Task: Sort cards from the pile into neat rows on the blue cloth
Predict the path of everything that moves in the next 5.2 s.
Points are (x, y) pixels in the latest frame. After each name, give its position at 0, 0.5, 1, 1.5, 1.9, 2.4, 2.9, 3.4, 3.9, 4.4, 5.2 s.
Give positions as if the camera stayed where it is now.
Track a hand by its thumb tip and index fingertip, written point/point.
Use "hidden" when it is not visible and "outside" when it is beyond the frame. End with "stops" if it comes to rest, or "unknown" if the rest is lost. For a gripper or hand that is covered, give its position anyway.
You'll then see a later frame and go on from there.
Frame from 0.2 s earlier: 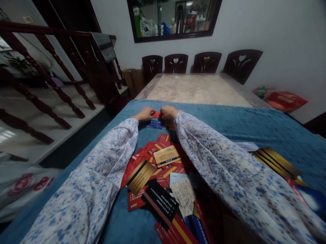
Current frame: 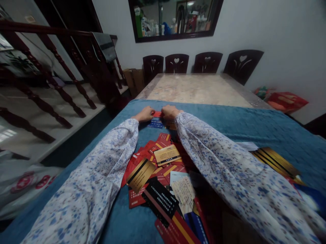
dark gold striped card: (142, 174) (142, 174) (142, 174) (142, 174) (142, 174) (142, 174) (139, 176) (136, 170) (130, 164) (130, 164) (129, 161)
left hand: (152, 117)/(155, 115) (152, 116)/(155, 115) (149, 122)/(154, 119) (144, 137)/(149, 133) (147, 160)/(147, 155) (144, 166)/(144, 160) (137, 165)/(143, 167) (129, 171)/(141, 162) (127, 176)/(132, 164) (127, 174)/(133, 166) (120, 159)/(124, 160)

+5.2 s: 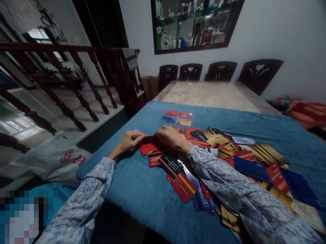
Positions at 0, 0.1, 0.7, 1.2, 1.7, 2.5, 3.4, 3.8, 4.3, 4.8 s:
dark gold striped card: (149, 139) (149, 138) (151, 136) (150, 136) (151, 132) (179, 116) (200, 112) stops
left hand: (144, 137)/(145, 139) (144, 136)/(146, 138) (143, 138)/(147, 132) (143, 139)/(148, 132) (144, 134)/(148, 127) (171, 123)/(177, 114) (192, 117)/(194, 114) (193, 118)/(194, 117) stops
right hand: (158, 136)/(156, 138) (159, 135)/(155, 135) (161, 137)/(154, 132) (160, 137)/(154, 132) (158, 135)/(154, 127) (184, 124)/(181, 117) (205, 118)/(203, 116) stops

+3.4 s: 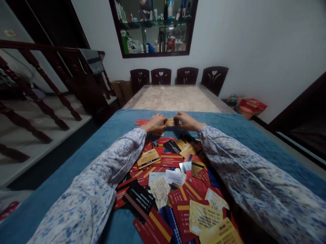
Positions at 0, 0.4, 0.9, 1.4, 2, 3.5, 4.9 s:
blue card: hidden hidden hidden hidden (216, 177) (217, 169) (206, 158)
left hand: (164, 126)/(167, 123) (166, 127)/(167, 125) (166, 126)/(168, 125) (166, 126)/(167, 126) (171, 128)/(176, 126) (211, 180)/(215, 175) (203, 163)/(206, 165)
right hand: (177, 126)/(175, 124) (178, 126)/(175, 124) (178, 127)/(175, 124) (178, 126)/(175, 125) (187, 123)/(183, 120) (224, 164)/(217, 163) (224, 167)/(215, 164)

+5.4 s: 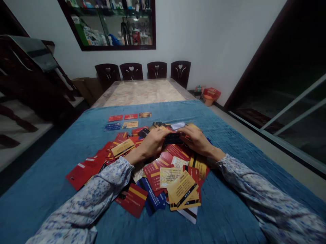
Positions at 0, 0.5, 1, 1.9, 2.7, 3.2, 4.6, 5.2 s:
blue card: (173, 138) (172, 136) (172, 135) (140, 131) (117, 127) (112, 127) stops
left hand: (163, 139)/(173, 134) (162, 140)/(170, 132) (166, 143)/(168, 129) (134, 137)/(140, 127) (113, 133)/(117, 125) (108, 133)/(113, 125) (106, 134)/(111, 127) (113, 146)/(118, 140)
right hand: (180, 136)/(175, 133) (180, 138)/(171, 131) (176, 141)/(170, 129) (148, 137)/(144, 129) (125, 131)/(123, 126) (119, 131)/(118, 126) (122, 129)/(120, 128) (127, 140)/(126, 140)

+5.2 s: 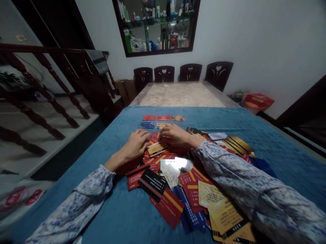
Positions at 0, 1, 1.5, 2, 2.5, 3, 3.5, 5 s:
yellow card with black band: (156, 148) (157, 149) (157, 150) (156, 149) (156, 145) (156, 144) (155, 143) (161, 129)
left hand: (148, 142)/(152, 137) (154, 157)/(156, 155) (152, 158)/(155, 159) (151, 155)/(159, 154) (145, 149)/(153, 143) (145, 148)/(155, 140) (146, 148)/(153, 138) (152, 134)/(157, 131)
right hand: (161, 139)/(159, 139) (163, 153)/(161, 151) (163, 155)/(160, 153) (163, 152)/(160, 152) (164, 143)/(158, 143) (162, 143)/(156, 139) (162, 146)/(154, 137) (166, 135)/(167, 132)

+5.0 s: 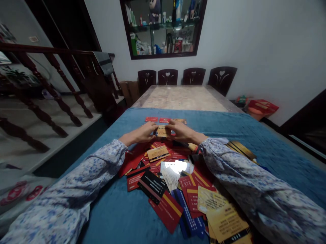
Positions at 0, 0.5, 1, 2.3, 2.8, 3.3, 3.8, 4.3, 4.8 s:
black card: hidden hidden hidden (183, 140) (183, 140) (183, 142) (184, 142) (208, 138) (210, 139)
left hand: (154, 136)/(158, 133) (158, 131)/(161, 129) (157, 130)/(159, 131) (169, 131)/(173, 131) (178, 137)/(179, 139) (179, 143)/(179, 146) (177, 147)/(178, 150) (196, 141)/(203, 143) (196, 142)/(201, 145)
right hand: (168, 137)/(168, 135) (170, 131)/(170, 129) (170, 131)/(170, 130) (183, 129)/(180, 126) (188, 133)/(185, 134) (185, 139)/(183, 139) (187, 143)/(183, 141) (212, 138)/(203, 135) (218, 142)/(206, 138)

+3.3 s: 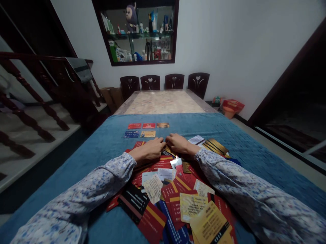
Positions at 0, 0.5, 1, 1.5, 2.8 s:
black card: (166, 146) (167, 147) (188, 140) (191, 141) (191, 142)
left hand: (163, 149)/(164, 151) (161, 152)/(162, 155) (178, 145)/(185, 145) (178, 146)/(184, 147) (184, 141)/(185, 143)
right hand: (168, 144)/(167, 144) (171, 147)/(167, 146) (192, 139)/(185, 137) (198, 142)/(188, 139) (197, 142)/(185, 141)

